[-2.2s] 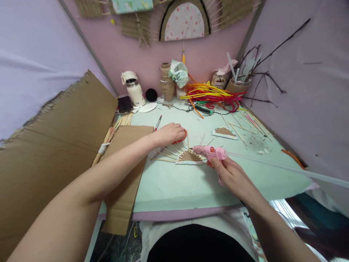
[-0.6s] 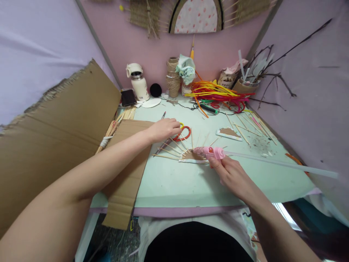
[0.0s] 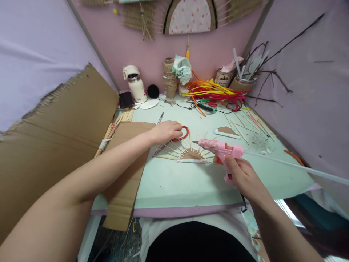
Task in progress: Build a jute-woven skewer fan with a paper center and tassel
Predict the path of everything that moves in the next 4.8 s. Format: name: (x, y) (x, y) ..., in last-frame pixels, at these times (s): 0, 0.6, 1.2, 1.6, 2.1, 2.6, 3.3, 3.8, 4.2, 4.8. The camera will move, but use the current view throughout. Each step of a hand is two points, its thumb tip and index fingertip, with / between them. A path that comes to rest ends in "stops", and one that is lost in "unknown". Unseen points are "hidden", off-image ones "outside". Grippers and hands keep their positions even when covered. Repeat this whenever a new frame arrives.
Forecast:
pink hot glue gun: (226, 151) (230, 152) (248, 146) (260, 136) (262, 141) stops
left hand: (179, 135)/(178, 137) (184, 139)/(181, 140) (184, 139)/(181, 141) (180, 135)/(182, 136) (212, 189)/(212, 181) (204, 187)/(207, 177) (205, 185)/(203, 169) (207, 185)/(203, 169) stops
right hand: (224, 153)/(223, 169) (225, 155)/(235, 175) (243, 148)/(231, 156) (261, 139)/(267, 141) (210, 127)/(209, 130) (178, 133)/(181, 131) (183, 134)/(183, 134) (191, 126)/(191, 126) (189, 145)/(180, 142) (190, 145)/(181, 142)

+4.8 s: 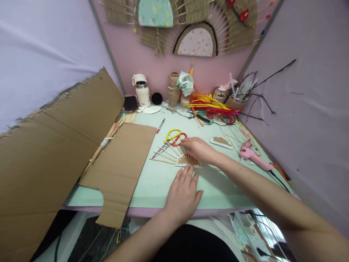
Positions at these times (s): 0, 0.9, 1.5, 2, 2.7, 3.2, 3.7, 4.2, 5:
right hand: (187, 151)/(179, 147) (185, 151)/(179, 147) (185, 152)/(179, 147) (186, 152)/(179, 144) (195, 137)/(192, 124) (198, 146)/(195, 139) (191, 148)/(184, 146) (188, 150)/(182, 147) (188, 151)/(182, 148)

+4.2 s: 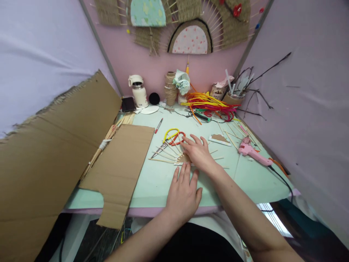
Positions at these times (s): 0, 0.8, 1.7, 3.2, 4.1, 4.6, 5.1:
small fabric-covered cardboard semicircle: (220, 139) (220, 139) (220, 139) hidden (217, 137) (218, 130) (202, 172)
left hand: (202, 187)/(197, 169) (202, 187)/(196, 170) (201, 187)/(196, 170) (201, 187)/(197, 171) (200, 186)/(199, 172) (196, 187)/(202, 176) (198, 193)/(185, 161)
right hand: (187, 149)/(180, 146) (186, 150)/(181, 147) (186, 149)/(181, 148) (205, 137)/(198, 134) (220, 142)/(216, 130) (215, 138)/(219, 120) (206, 185)/(198, 158)

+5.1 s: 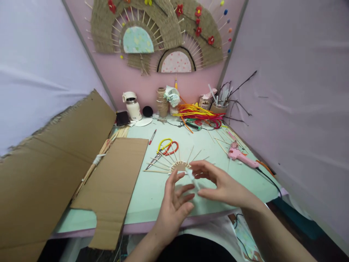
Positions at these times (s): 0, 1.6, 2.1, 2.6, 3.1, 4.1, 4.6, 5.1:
small fabric-covered cardboard semicircle: (192, 179) (145, 131) stops
small bunch of jute scraps: (162, 121) hidden (154, 112) (160, 111) (146, 107) (146, 116) (147, 119) (137, 123)
left hand: (189, 200)/(177, 170) (148, 126)/(147, 125) (153, 109)/(152, 114) (161, 110)/(159, 112) (142, 101)/(143, 101) (149, 115)/(147, 117) (150, 119)/(152, 118) (136, 123)/(137, 120)

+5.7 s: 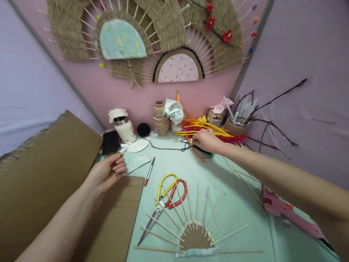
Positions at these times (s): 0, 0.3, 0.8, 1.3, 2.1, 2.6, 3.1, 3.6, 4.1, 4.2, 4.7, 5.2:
pink hot glue gun: (279, 206) (279, 206) (279, 206) (279, 206) (279, 206) (279, 206) (279, 206) (315, 230) outside outside outside outside
small bunch of jute scraps: (119, 167) hidden hidden hidden (121, 191) (152, 251) outside outside outside outside outside outside
bundle of red, yellow and orange pipe cleaners: (212, 130) (212, 130) (212, 130) (212, 130) (201, 124) (209, 132) stops
left hand: (122, 156)/(117, 157) (145, 155)/(140, 156) (167, 153)/(162, 155) (161, 159)/(154, 162) (126, 174)/(129, 173) unknown
right hand: (195, 141)/(194, 144) (177, 149)/(176, 148) (186, 146)/(186, 148) (215, 130)/(211, 121) (209, 126)/(211, 121) (225, 142)/(222, 127) (294, 222)/(292, 208) (318, 236)/(303, 224) outside outside outside outside

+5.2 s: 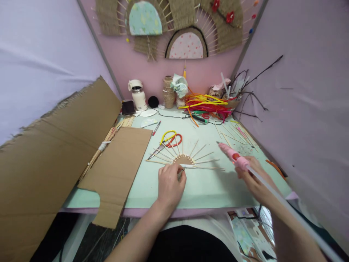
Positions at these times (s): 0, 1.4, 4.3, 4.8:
pink hot glue gun: (237, 159) (251, 149) (251, 149) hidden
black string: (172, 116) (172, 116) (164, 111) (162, 92)
left hand: (180, 171)/(183, 172) (178, 178)/(181, 177) (165, 96)/(162, 92) (151, 83)/(148, 85)
right hand: (237, 164)/(234, 168) (172, 118)/(174, 114) (169, 105)/(169, 106) (179, 105)/(180, 103)

